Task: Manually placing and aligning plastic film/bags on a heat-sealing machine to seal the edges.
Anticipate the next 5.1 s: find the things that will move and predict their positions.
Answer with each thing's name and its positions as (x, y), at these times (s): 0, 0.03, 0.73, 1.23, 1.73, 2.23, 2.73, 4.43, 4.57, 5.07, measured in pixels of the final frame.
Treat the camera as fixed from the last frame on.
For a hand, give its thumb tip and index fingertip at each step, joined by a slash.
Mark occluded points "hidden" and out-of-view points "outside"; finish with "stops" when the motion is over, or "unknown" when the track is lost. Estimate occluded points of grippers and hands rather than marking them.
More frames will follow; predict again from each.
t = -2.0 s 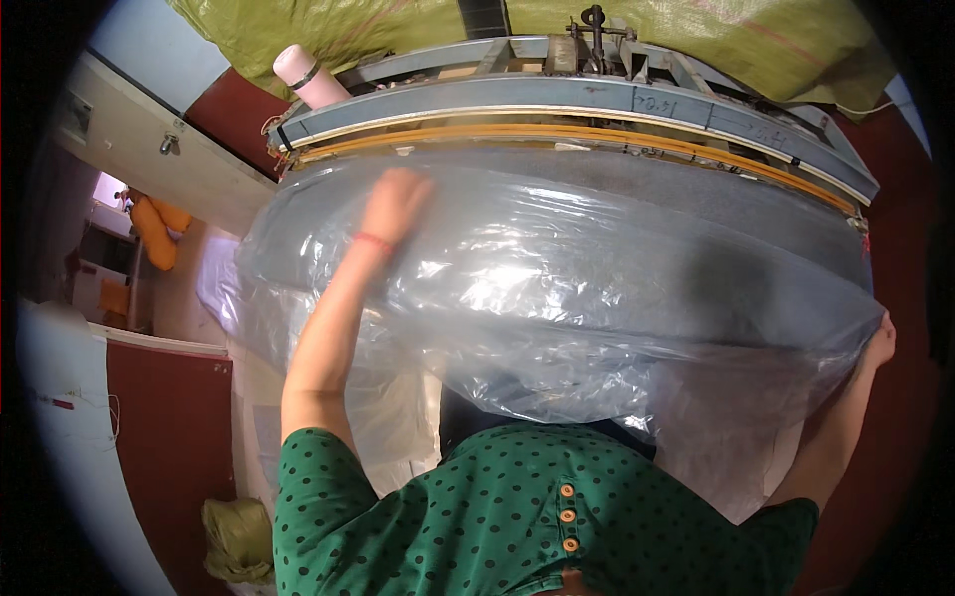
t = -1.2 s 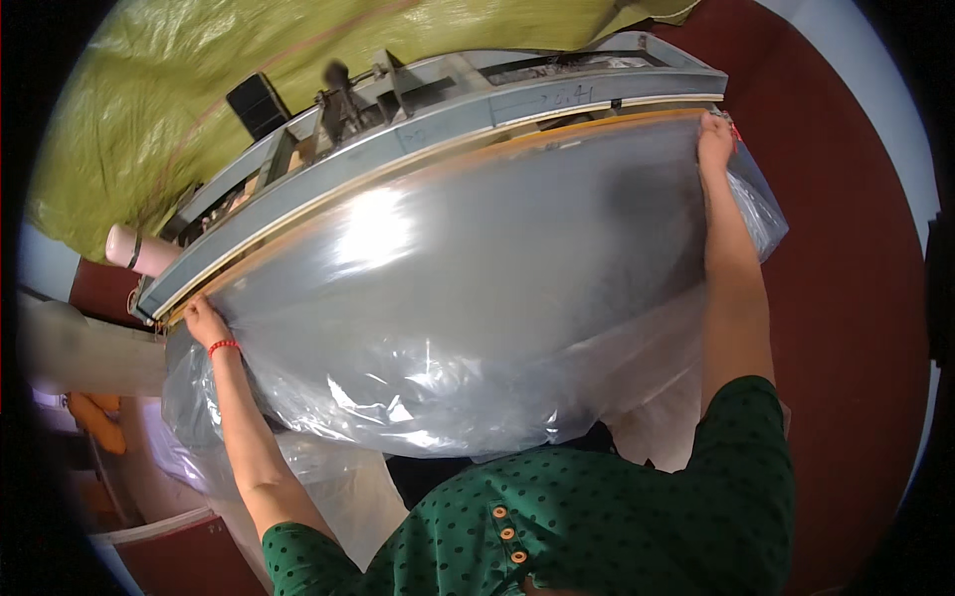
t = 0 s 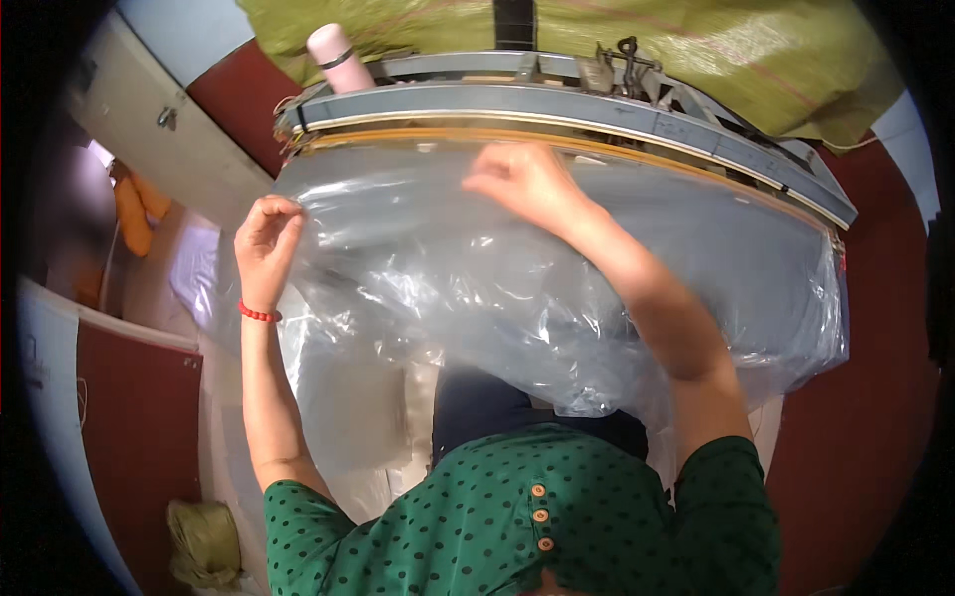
clear plastic film: (522, 283) (518, 288) (581, 385) (604, 294) (628, 327) (622, 338) (678, 341) (619, 338) (665, 302) (602, 270)
left hand: (291, 216)/(293, 210) (283, 226)/(285, 219) (465, 434)/(475, 422) (160, 132)/(140, 145) (298, 172)/(280, 167) (713, 428)/(726, 384) (688, 264)/(692, 256) (588, 229)/(580, 225) (492, 167)/(503, 173) (399, 131)/(399, 141)
right hand: (489, 180)/(497, 171) (471, 202)/(479, 197) (861, 370)/(859, 374) (850, 320)/(851, 325) (850, 324)/(849, 328) (847, 318)/(846, 322) (851, 325)/(849, 329) (878, 350)/(876, 350) (863, 298)/(860, 299) (777, 201)/(781, 208)

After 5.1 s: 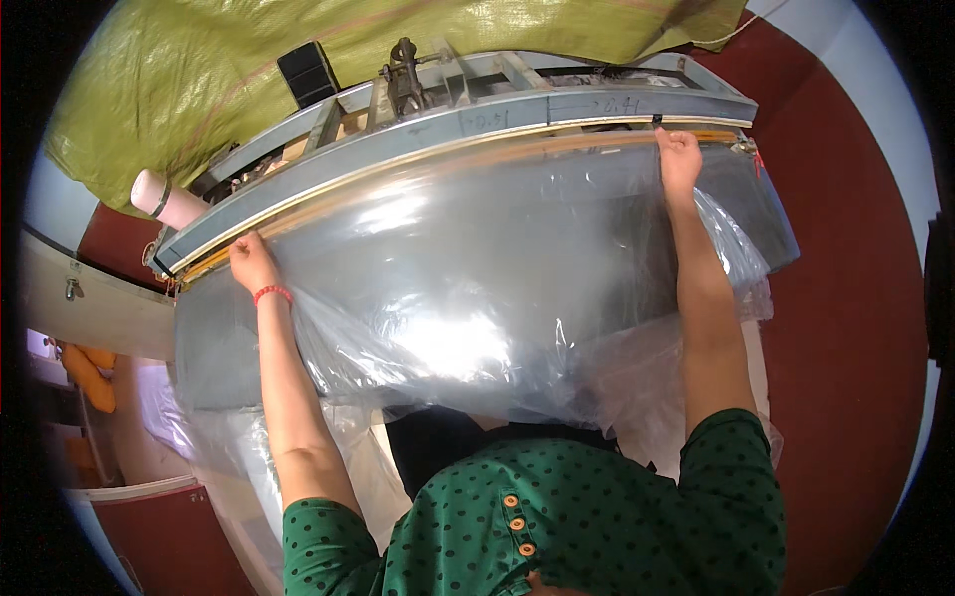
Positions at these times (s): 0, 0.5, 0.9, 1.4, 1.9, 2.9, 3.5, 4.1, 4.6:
clear plastic film: (485, 291) (476, 297) (528, 311) (444, 381) (438, 376) (395, 408) (435, 347) (583, 311) (625, 314)
left hand: (249, 232)/(255, 241) (238, 249)/(239, 250) (374, 246)/(372, 252) (398, 304)/(377, 304) (354, 396)/(358, 394) (142, 432)/(139, 420) (182, 348)/(174, 346) (652, 388)/(661, 366) (689, 448)/(700, 444)
right hand: (662, 130)/(669, 136) (674, 136)/(679, 135) (789, 194)/(797, 192) (431, 303)/(425, 297) (524, 194)/(515, 189) (786, 190)/(786, 191) (779, 206)/(784, 205) (768, 196)/(770, 202) (766, 195)/(769, 201)

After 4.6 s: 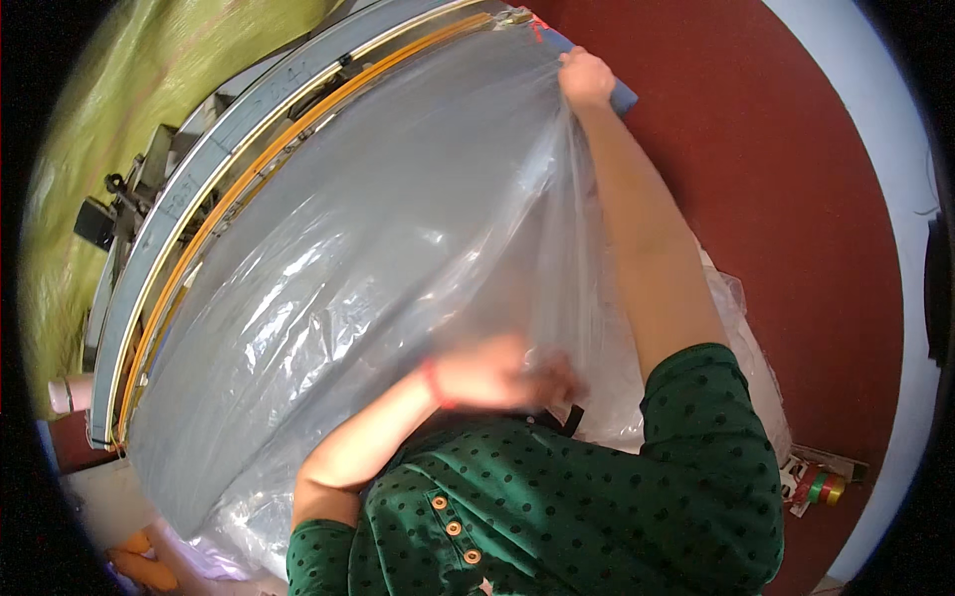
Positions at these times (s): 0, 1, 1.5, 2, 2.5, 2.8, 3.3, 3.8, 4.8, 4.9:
clear plastic film: (425, 276) (249, 468) (276, 398) (292, 372) (290, 370) (293, 332) (288, 318) (284, 354) (313, 368) (303, 377)
right hand: (566, 56)/(576, 61) (581, 52)/(594, 55) (577, 53)/(589, 58) (618, 50)/(618, 54) (655, 34)/(652, 35) (507, 19)/(511, 24) (499, 17)/(502, 19) (228, 128)/(229, 105) (521, 80)/(533, 81) (524, 81)/(535, 82)

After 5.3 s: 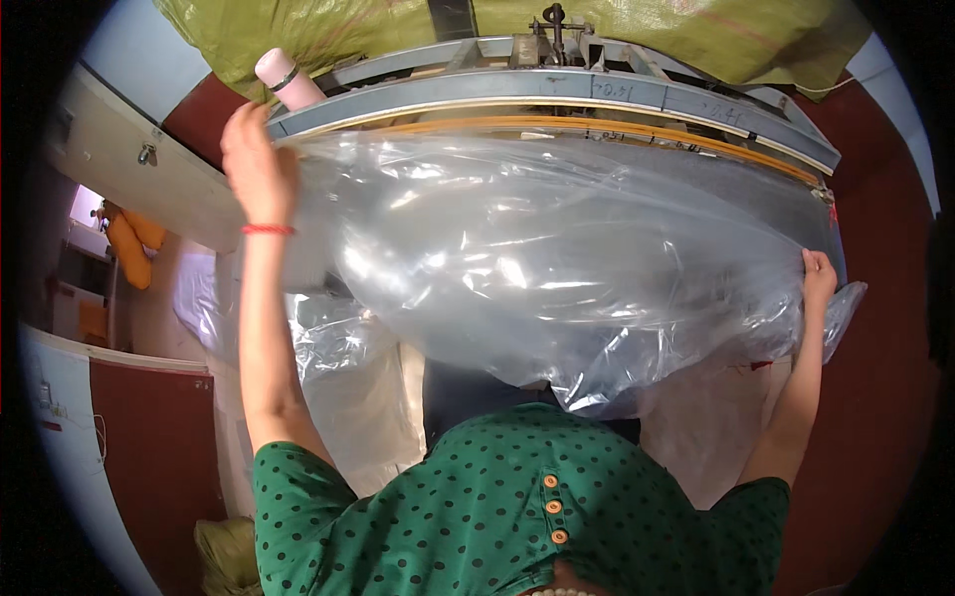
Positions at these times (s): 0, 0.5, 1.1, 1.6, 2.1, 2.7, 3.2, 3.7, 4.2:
clear plastic film: (537, 268) (573, 323) (585, 325) (589, 312) (588, 305) (565, 253) (554, 257) (554, 282) (553, 324)
left hand: (281, 162)/(277, 126) (438, 255)/(439, 227) (487, 225)/(484, 223) (452, 184)/(443, 180) (460, 165)/(453, 160) (342, 137)/(343, 145) (310, 159)/(314, 157) (383, 170)/(388, 176) (469, 231)/(484, 231)
right hand: (806, 249)/(809, 255) (828, 339)/(826, 347) (818, 350)/(814, 357) (818, 349)/(815, 355) (829, 333)/(826, 339) (770, 159)/(770, 165) (781, 162)/(778, 164) (832, 281)/(836, 277) (474, 194)/(475, 169)

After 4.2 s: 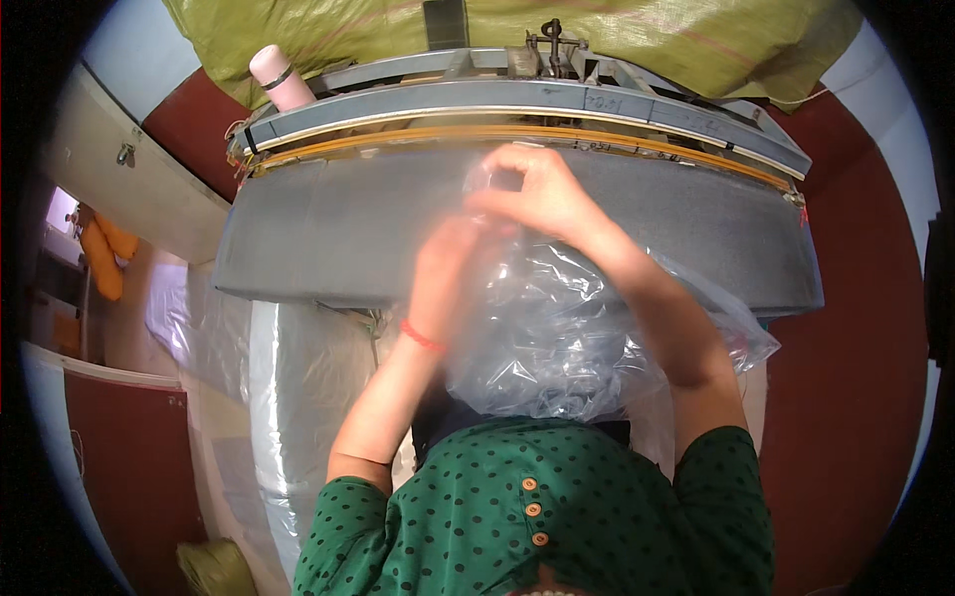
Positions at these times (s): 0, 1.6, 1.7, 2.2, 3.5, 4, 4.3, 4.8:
clear plastic film: (560, 320) (530, 282) (532, 283) (580, 320) (568, 323) (514, 278) (507, 291) (507, 318)
left hand: (479, 231)/(492, 232) (223, 218)/(211, 215) (216, 213)/(205, 209) (610, 390)/(611, 343) (394, 345)/(416, 308) (283, 249)/(290, 215) (291, 272)/(283, 253) (359, 223)/(351, 202)
right hand: (487, 195)/(487, 172) (807, 249)/(810, 256) (803, 244)/(807, 249) (806, 250)/(805, 259) (806, 250)/(807, 255) (807, 250)/(809, 258) (809, 250)/(811, 257) (840, 274)/(831, 269)

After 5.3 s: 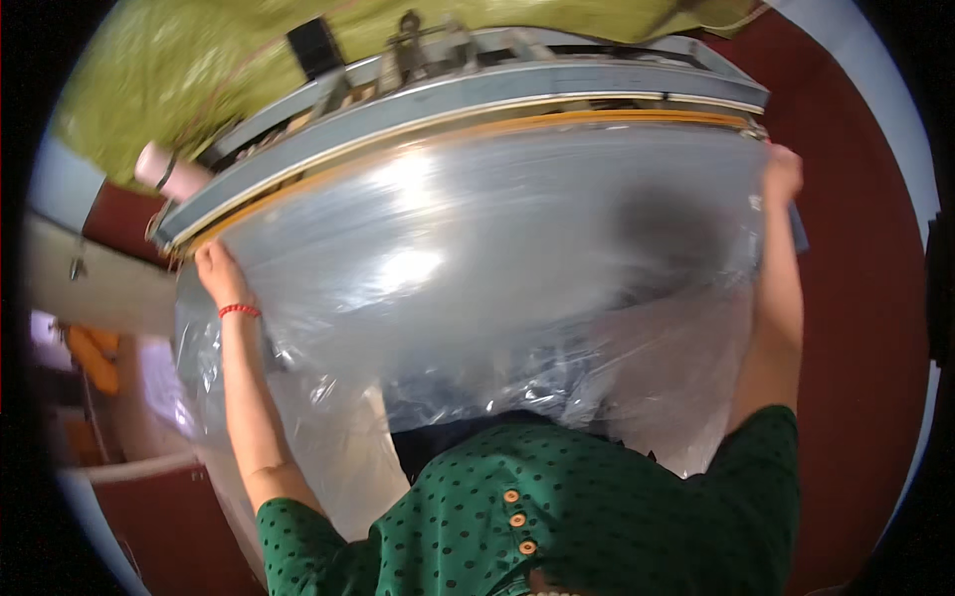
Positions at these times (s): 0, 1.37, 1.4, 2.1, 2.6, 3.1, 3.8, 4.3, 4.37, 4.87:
clear plastic film: (492, 283) (414, 309) (410, 313) (469, 316) (480, 311) (474, 275) (489, 266) (552, 287) (537, 292) (585, 339)
left hand: (210, 250)/(219, 253) (194, 327)/(184, 325) (208, 331)/(197, 325) (260, 293)/(248, 276) (289, 253)/(279, 253) (228, 227)/(232, 234) (217, 234)/(223, 233) (248, 388)/(246, 384) (305, 400)/(306, 398) (520, 370)/(524, 345)
right hand: (767, 143)/(767, 147) (501, 172)/(511, 176) (533, 167)/(542, 170) (760, 193)/(767, 204) (760, 192)/(766, 203) (714, 122)/(714, 126) (716, 113)/(718, 113) (757, 291)/(767, 282) (701, 307)/(711, 295) (578, 379)/(586, 358)

